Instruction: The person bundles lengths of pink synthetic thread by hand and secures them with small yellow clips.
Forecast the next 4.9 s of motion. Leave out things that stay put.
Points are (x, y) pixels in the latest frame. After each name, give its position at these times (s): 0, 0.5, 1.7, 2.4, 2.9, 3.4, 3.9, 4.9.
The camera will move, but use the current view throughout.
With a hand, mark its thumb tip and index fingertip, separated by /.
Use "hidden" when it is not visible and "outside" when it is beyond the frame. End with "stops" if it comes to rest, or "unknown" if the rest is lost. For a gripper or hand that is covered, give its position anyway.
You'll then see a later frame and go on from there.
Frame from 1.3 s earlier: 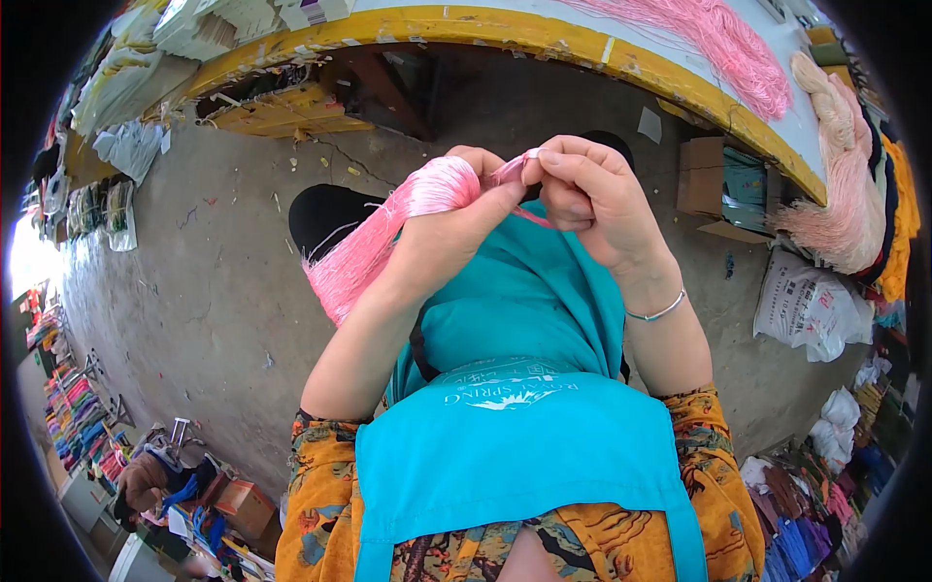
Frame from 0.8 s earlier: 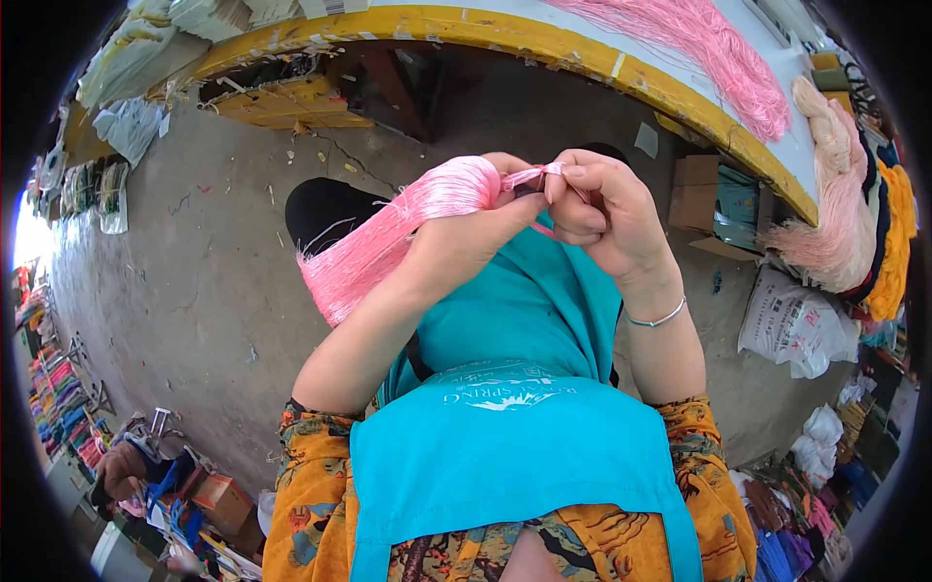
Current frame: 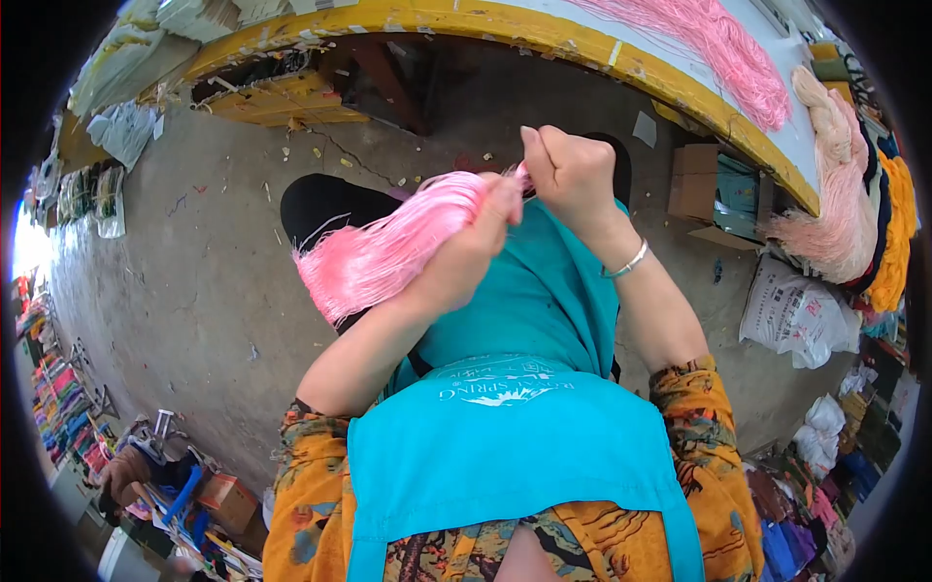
large pink thread bundle: (399, 240) (390, 242) (366, 233) (368, 237) (371, 231) stops
small pink thread tassel with yellow clip: (520, 176) (524, 145) (536, 182) (523, 208) (527, 197) (528, 183) (548, 200) (548, 208)
left hand: (514, 183)/(510, 223) (478, 167)/(495, 199) (490, 198)/(508, 161) (508, 212)/(518, 202) (499, 195)/(509, 189) (506, 201)/(510, 181) (513, 202)/(503, 194) (517, 206)/(512, 198)
right hand: (527, 134)/(551, 163) (545, 121)/(560, 152) (538, 200)/(542, 197) (543, 207)/(535, 216) (542, 195)/(533, 199) (547, 180)/(536, 185) (535, 204)/(533, 197) (545, 213)/(534, 188)

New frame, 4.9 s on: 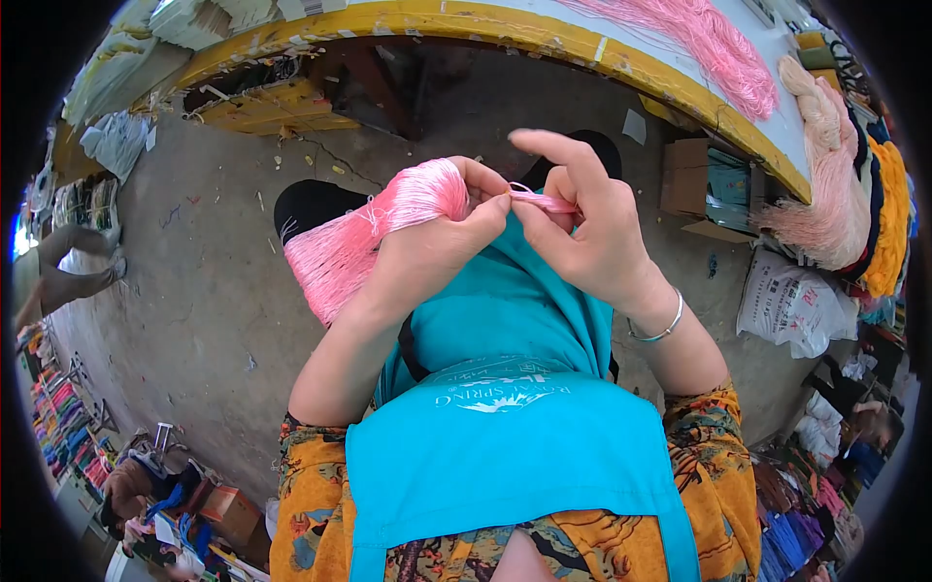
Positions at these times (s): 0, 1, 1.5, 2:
small pink thread tassel with yellow clip: (539, 201) (503, 186) (517, 184) (517, 200)
left hand: (508, 200)/(503, 193) (495, 201)/(477, 173) (504, 198)/(509, 177) (502, 203)/(507, 197)
right hand: (536, 205)/(524, 180) (524, 190)/(522, 158) (527, 191)/(522, 183) (533, 207)/(526, 199)

